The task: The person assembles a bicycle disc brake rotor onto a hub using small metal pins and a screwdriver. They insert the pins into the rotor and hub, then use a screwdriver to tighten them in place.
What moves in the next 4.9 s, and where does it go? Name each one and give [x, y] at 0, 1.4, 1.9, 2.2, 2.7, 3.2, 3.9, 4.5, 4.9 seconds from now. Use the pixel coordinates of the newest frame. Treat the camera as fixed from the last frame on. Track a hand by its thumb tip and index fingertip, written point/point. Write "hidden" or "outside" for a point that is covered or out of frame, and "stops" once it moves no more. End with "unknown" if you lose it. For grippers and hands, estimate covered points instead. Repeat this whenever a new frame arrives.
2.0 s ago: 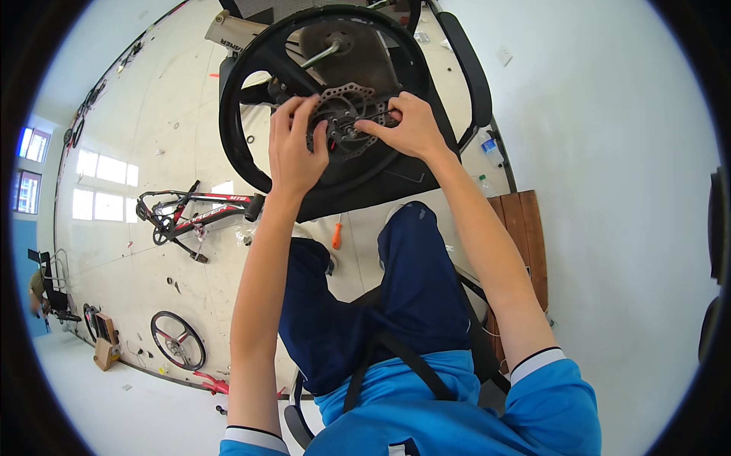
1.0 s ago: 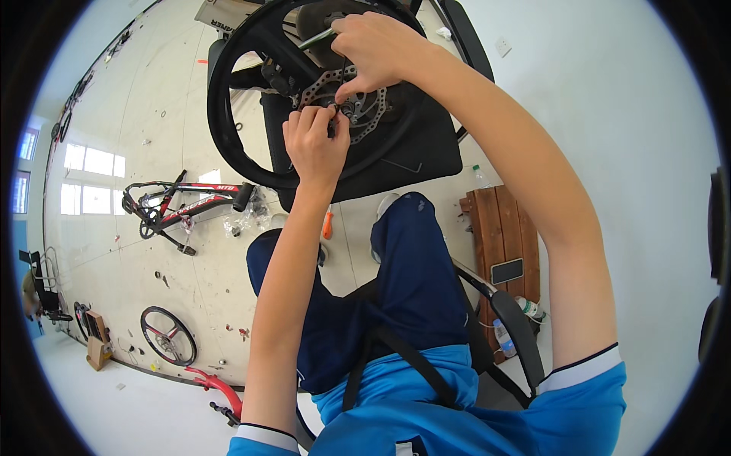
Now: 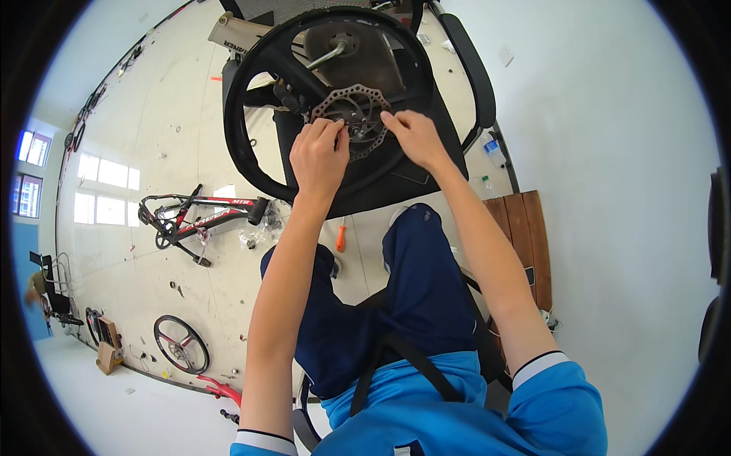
small dark hex key: [377, 115] [372, 85] [382, 93] [381, 93] [374, 99] [381, 89] [388, 94] [364, 85] [373, 87]
left hand: [344, 128]/[342, 126] [358, 121]/[353, 126] [355, 128]/[349, 124] [366, 134]/[353, 123] [358, 130]/[350, 128] [354, 125]/[351, 119] [355, 143]/[358, 122] [362, 145]/[360, 121] [370, 142]/[361, 122]
right hand: [382, 115]/[397, 132] [365, 114]/[387, 83] [376, 114]/[396, 88] [375, 116]/[397, 89] [362, 122]/[388, 99] [369, 112]/[395, 91] [374, 116]/[401, 96] [368, 110]/[376, 80] [368, 113]/[390, 83]

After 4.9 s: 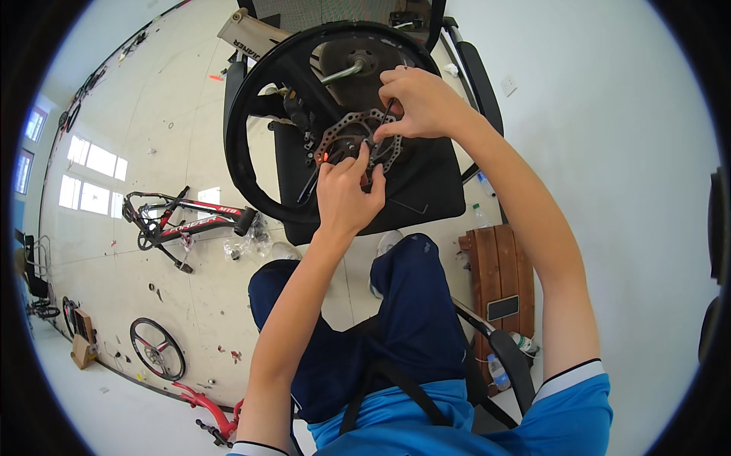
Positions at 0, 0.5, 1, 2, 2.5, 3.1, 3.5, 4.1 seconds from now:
small dark hex key: [387, 111] [393, 120] [393, 120] [386, 131] [382, 136] [387, 137] [407, 145] [396, 150]
left hand: [376, 168]/[369, 145] [374, 166]/[367, 146] [357, 116]/[349, 97] [376, 130]/[352, 132] [376, 126]/[353, 126] stops
right hand: [378, 137]/[404, 108] [379, 140]/[411, 118] [376, 142]/[406, 120] [379, 153]/[408, 130] [373, 159]/[399, 134] [377, 154]/[404, 136] [388, 161]/[420, 150] [384, 165]/[412, 154]

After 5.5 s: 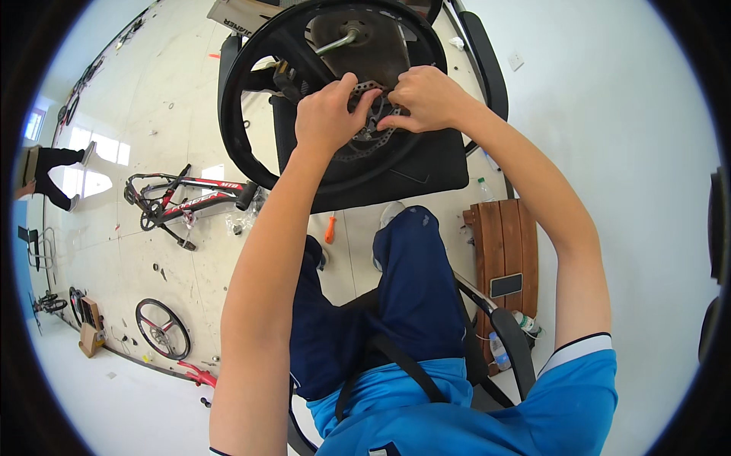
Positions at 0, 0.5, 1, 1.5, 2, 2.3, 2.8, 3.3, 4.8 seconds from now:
small dark hex key: [392, 107] [395, 118] [395, 129] [389, 128] [389, 131] [388, 136] [387, 135] [389, 136] [383, 136]
right hand: [382, 128]/[412, 106] [381, 132]/[408, 122] [380, 146]/[410, 133] [376, 144]/[407, 132] [374, 145]/[402, 138] [369, 148]/[399, 146] [368, 146]/[396, 143] [372, 148]/[406, 144] [375, 129]/[391, 162]

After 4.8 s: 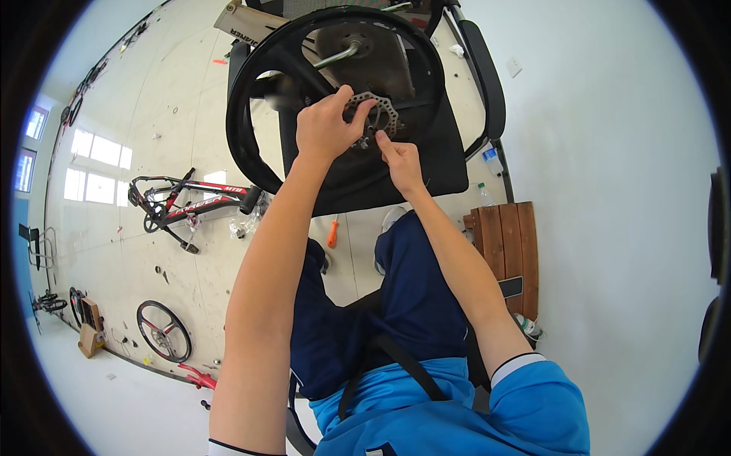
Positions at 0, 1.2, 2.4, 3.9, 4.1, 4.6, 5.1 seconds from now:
small dark hex key: [385, 140] [382, 147] [390, 140] [384, 124] [389, 121] [398, 133] hidden
left hand: [373, 102]/[348, 106] [374, 103]/[348, 107] [374, 102]/[348, 107] [377, 118]/[348, 100] [378, 114]/[351, 99] [377, 100]/[353, 102] [367, 102]/[351, 100]
right hand: [378, 133]/[393, 166] [371, 139]/[387, 166] [373, 139]/[397, 158] [373, 140]/[406, 126] [380, 140]/[411, 121] [378, 139]/[412, 147] [383, 137]/[405, 112]

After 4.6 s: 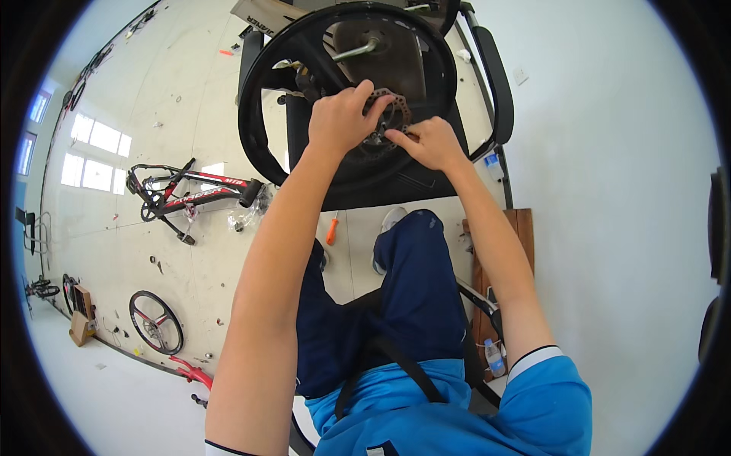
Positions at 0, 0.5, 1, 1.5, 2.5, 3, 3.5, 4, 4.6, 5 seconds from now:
left hand: [388, 99]/[364, 99] [378, 100]/[362, 97] [373, 103]/[356, 98] [385, 99]/[357, 101] stops
right hand: [386, 137]/[418, 147] [391, 136]/[415, 112] [373, 141]/[404, 110] [389, 144]/[402, 170] [378, 144]/[386, 174] [372, 146]/[383, 179] [382, 141]/[395, 175] [376, 143]/[375, 180] [378, 141]/[372, 179] [374, 140]/[377, 181]

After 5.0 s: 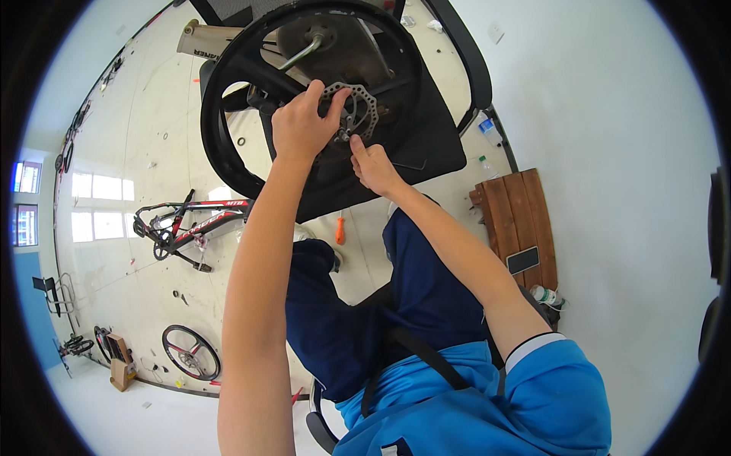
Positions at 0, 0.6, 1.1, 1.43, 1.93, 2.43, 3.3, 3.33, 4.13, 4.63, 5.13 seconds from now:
small dark hex key: hidden hidden hidden [368, 132] [370, 120] [372, 111] [369, 115] [370, 115] [366, 106] [364, 100] [351, 114]
left hand: [346, 91]/[320, 102] [345, 90]/[319, 100] [345, 90]/[320, 99] [343, 94]/[318, 102] [327, 87]/[321, 96] [330, 88]/[321, 99] [331, 86]/[322, 97] [331, 86]/[322, 96] [336, 101]/[332, 89] [333, 86]/[325, 94] [333, 86]/[324, 97]
right hand: [352, 135]/[366, 175] [348, 136]/[366, 169] [348, 136]/[366, 168] [349, 144]/[387, 144] [357, 141]/[398, 119] [352, 125]/[394, 118] [347, 125]/[387, 128] [347, 125]/[386, 127] [353, 111]/[356, 101] [359, 115]/[385, 110] [353, 123]/[369, 121]

